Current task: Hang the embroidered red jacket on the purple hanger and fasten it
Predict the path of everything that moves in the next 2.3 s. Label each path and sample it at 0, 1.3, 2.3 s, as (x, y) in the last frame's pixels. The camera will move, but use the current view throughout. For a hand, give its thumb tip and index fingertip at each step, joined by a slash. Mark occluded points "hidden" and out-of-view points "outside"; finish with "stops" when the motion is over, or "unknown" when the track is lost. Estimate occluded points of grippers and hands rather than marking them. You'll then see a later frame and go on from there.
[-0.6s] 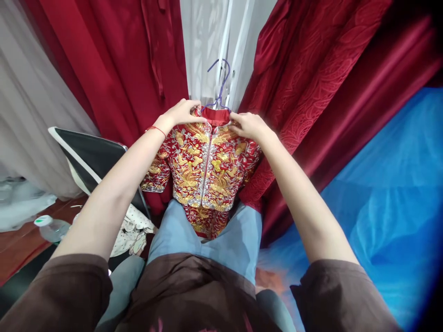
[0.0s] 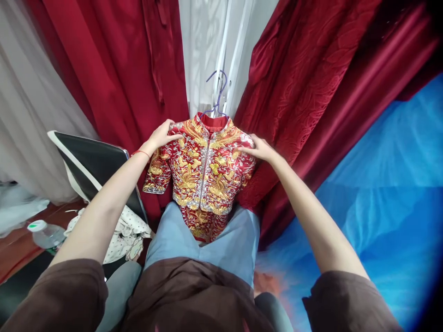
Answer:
left hand: (184, 137)/(177, 123) (168, 128)/(162, 133) (173, 134)/(166, 136)
right hand: (238, 146)/(242, 134) (244, 180)/(251, 176) (240, 183)/(242, 177)

